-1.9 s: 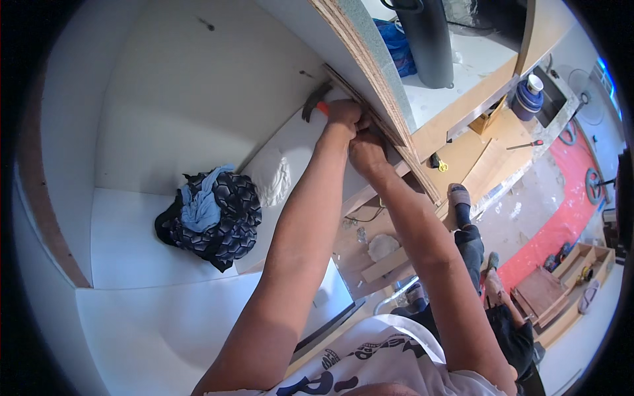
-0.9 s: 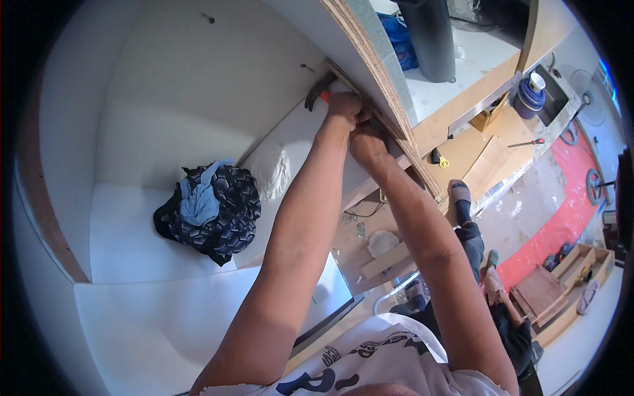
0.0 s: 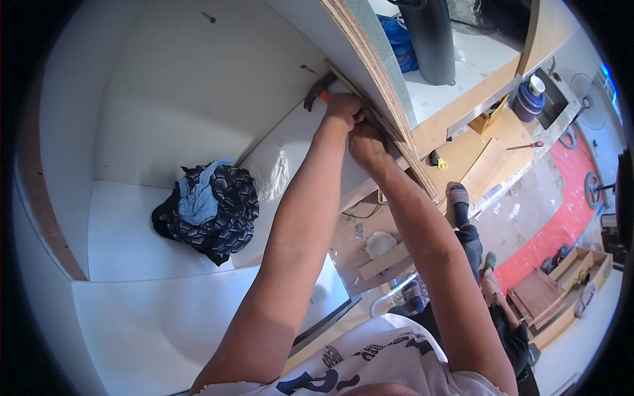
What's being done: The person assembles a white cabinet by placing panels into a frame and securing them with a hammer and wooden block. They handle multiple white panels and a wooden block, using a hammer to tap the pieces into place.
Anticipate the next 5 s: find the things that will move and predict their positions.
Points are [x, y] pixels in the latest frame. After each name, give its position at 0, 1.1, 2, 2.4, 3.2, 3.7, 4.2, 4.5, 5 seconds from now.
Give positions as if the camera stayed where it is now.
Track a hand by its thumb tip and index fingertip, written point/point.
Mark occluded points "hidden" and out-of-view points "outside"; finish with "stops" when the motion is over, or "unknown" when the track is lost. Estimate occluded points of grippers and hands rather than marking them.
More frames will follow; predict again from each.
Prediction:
claw hammer with orange handle: [329, 100] [317, 140] [317, 145] [337, 140] [347, 122] [343, 128] [347, 137] [345, 140] [364, 149]
long plywood strip: [386, 129] [385, 136] [391, 139] [402, 132] [397, 126] [391, 125] stops
left hand: [366, 94]/[364, 97] [364, 115]/[366, 118] [365, 117]/[367, 113] [375, 102]/[376, 96] [368, 98]/[366, 97] [365, 106]/[359, 104] [362, 101]/[361, 98] stops
right hand: [354, 136]/[352, 127] [345, 168]/[347, 162] [339, 180]/[341, 162] [354, 176]/[354, 159] [379, 157]/[371, 143] [380, 161]/[369, 141] [380, 169]/[374, 148] [381, 177]/[374, 154] [385, 184]/[380, 161]

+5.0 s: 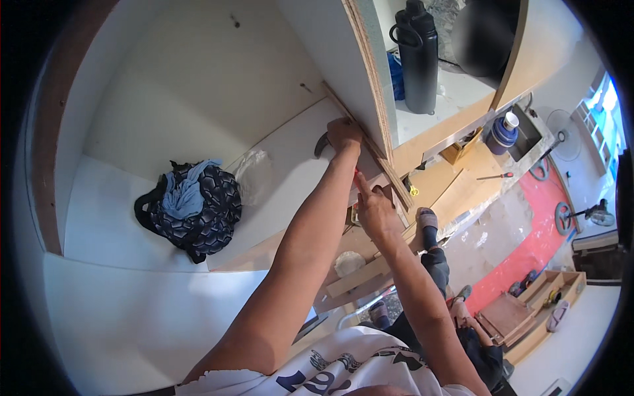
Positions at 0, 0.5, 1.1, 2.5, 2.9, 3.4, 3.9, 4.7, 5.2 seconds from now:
claw hammer with orange handle: [349, 163] [358, 181] [373, 197] [376, 298] [405, 326] [409, 311] [403, 311] [412, 282] [448, 234]
long plywood strip: [371, 145] [372, 145] [372, 143] [373, 149] [323, 191] [311, 200] [310, 210] [291, 206] [277, 198]
left hand: [353, 122]/[354, 119] [353, 121]/[350, 120] [351, 119]/[352, 119] [356, 134]/[338, 129] [307, 170]/[302, 164] [308, 186]/[305, 178] [305, 204]/[307, 196] [286, 192]/[284, 187] [283, 181]/[272, 181]
right hand: [364, 196]/[361, 175] [377, 209]/[371, 187] [393, 230]/[392, 210] [401, 327]/[404, 308] [426, 352]/[431, 336] [429, 339]/[433, 330] [424, 333]/[425, 327] [428, 302]/[433, 295] [445, 251]/[448, 248]

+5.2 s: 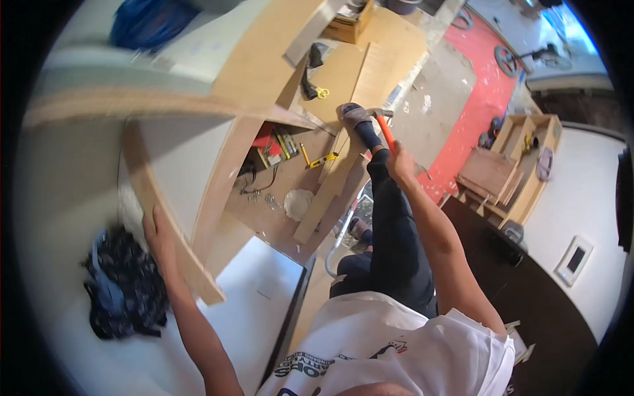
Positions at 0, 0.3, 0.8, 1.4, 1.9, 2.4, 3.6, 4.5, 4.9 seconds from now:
claw hammer with orange handle: [385, 133] [370, 97] [352, 78] [352, 92] stops
long plywood strip: [166, 226] [164, 258] [171, 283] [169, 258] [315, 245] [327, 151] hidden hidden [304, 142]
white rag: [129, 206] [129, 206] [129, 206] [129, 206] [129, 206] [135, 206] [147, 59] [140, 55] hidden
left hand: [156, 208]/[152, 210] [147, 223]/[143, 223] [180, 247]/[138, 239] [149, 236]/[151, 234] [307, 263]/[294, 250] [136, 212]/[119, 209] [162, 50]/[150, 52] [137, 58]/[128, 59] unknown
right hand: [392, 151]/[394, 144] [375, 117]/[377, 113] [362, 99]/[364, 94] [340, 179]/[336, 164] [321, 294]/[316, 285] [333, 195]/[330, 187] [259, 33]/[238, 16] [230, 50]/[213, 35] [209, 59]/[196, 51]

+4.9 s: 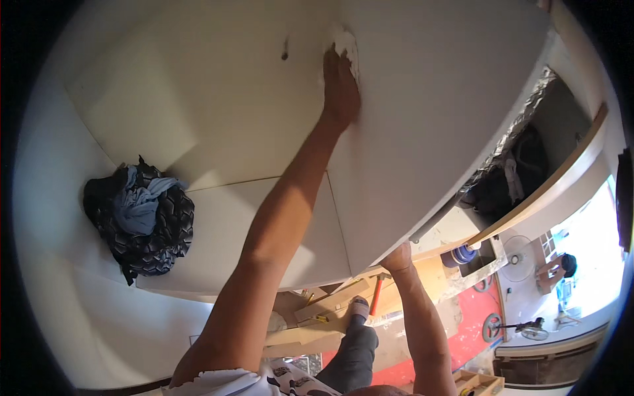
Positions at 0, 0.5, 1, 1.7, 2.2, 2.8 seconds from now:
white rag: [345, 57] [350, 15] [400, 19] [393, 16] [481, 73] [352, 225]
left hand: [350, 68]/[343, 51] [355, 11]/outside [420, 13]/outside [409, 10]/outside [518, 101]/[500, 27] [357, 221]/[347, 211]
right hand: [372, 240]/[372, 228] [373, 233]/[372, 223] [373, 238]/[374, 227] [370, 237]/[372, 223] [371, 234]/[375, 221] [373, 235]/[378, 216]

